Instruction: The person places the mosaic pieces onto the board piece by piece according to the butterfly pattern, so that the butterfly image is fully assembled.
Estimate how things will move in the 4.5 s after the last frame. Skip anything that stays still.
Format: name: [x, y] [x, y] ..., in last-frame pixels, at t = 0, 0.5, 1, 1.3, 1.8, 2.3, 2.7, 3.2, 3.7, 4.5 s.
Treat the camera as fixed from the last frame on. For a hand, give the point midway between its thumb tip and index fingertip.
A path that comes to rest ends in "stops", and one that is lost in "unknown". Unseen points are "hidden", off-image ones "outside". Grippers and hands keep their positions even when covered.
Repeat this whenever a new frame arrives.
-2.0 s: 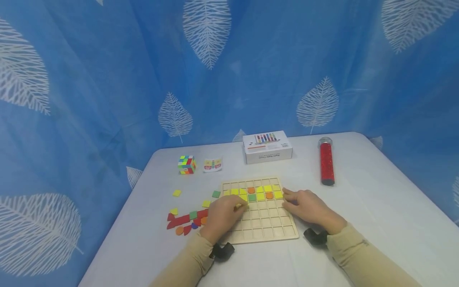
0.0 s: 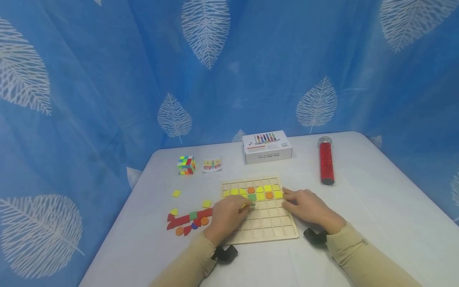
yellow square tile: [207, 204] [207, 204] [207, 203] [207, 202] [215, 195] [261, 200] [264, 206] stops
left hand: [253, 207] [254, 214] [236, 202] [208, 204] [218, 200] [263, 203] [266, 212] [265, 210] [264, 210] [176, 191]

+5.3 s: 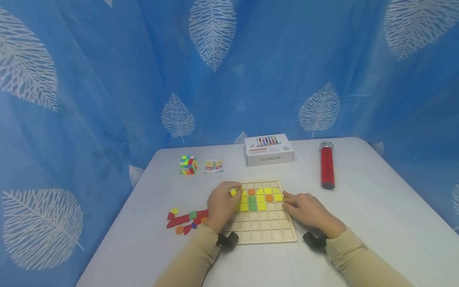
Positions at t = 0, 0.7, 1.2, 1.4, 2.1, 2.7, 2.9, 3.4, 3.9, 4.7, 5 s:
yellow square tile: [234, 192] [257, 200] [273, 206] stops
yellow quarter-circle tile: [175, 210] [175, 210] [175, 210] [175, 210] [175, 210] [179, 208] hidden hidden hidden hidden [189, 198]
left hand: [243, 189] [275, 210] [274, 211] [260, 200] [171, 207] [181, 213] [182, 212] [183, 214] [185, 214] [188, 208] [196, 201]

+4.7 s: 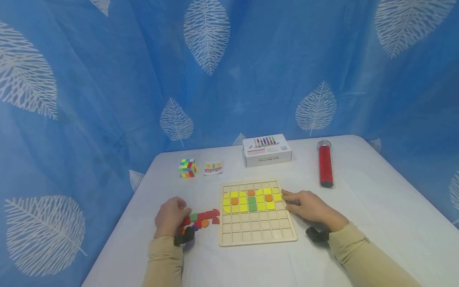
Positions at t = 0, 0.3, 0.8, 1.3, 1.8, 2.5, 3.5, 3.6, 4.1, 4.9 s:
yellow quarter-circle tile: hidden [188, 200] [234, 203] [282, 206] [283, 204] [282, 203] stops
left hand: [188, 210] [196, 203] [261, 212] [282, 210] [281, 209] [282, 201] [170, 217] [172, 220] [174, 221] [174, 217]

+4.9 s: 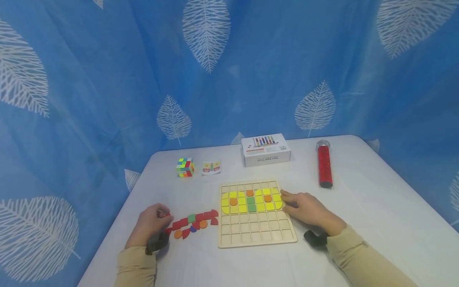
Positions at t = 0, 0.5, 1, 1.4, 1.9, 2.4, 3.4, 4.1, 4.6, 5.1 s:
red quarter-circle tile: [167, 215] [185, 205] [225, 217] stops
red square tile: [199, 217] [199, 217] [199, 217] [199, 217] [199, 217] [199, 217] [208, 211] [235, 219] stops
left hand: [171, 218] [190, 200] [228, 218] [229, 220] [230, 223] [195, 201] [212, 212] [237, 224] [233, 219] [210, 215]

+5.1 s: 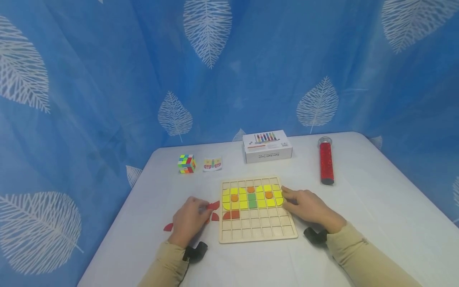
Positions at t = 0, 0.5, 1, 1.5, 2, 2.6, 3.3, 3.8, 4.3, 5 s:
red square tile: [209, 208] [238, 215] [245, 215] stops
green square tile: [192, 214] [192, 214] [192, 214] [192, 214] [193, 213] [204, 210] [244, 210] [255, 211] stops
left hand: [211, 211] [240, 216] [250, 223] [231, 210] [194, 217] [207, 213] [245, 212] [256, 212] [255, 214] [188, 208]

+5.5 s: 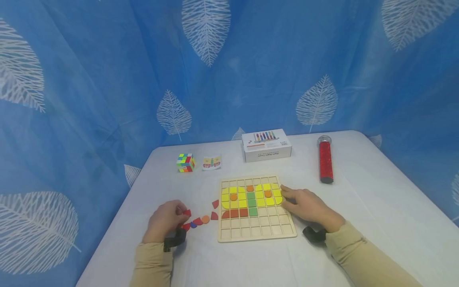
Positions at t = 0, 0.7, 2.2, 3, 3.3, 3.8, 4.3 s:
red square tile: [187, 213] [201, 203] [262, 210] stops
left hand: [187, 219] [203, 207] [264, 210] [259, 208] [240, 209] [178, 220] [182, 221]

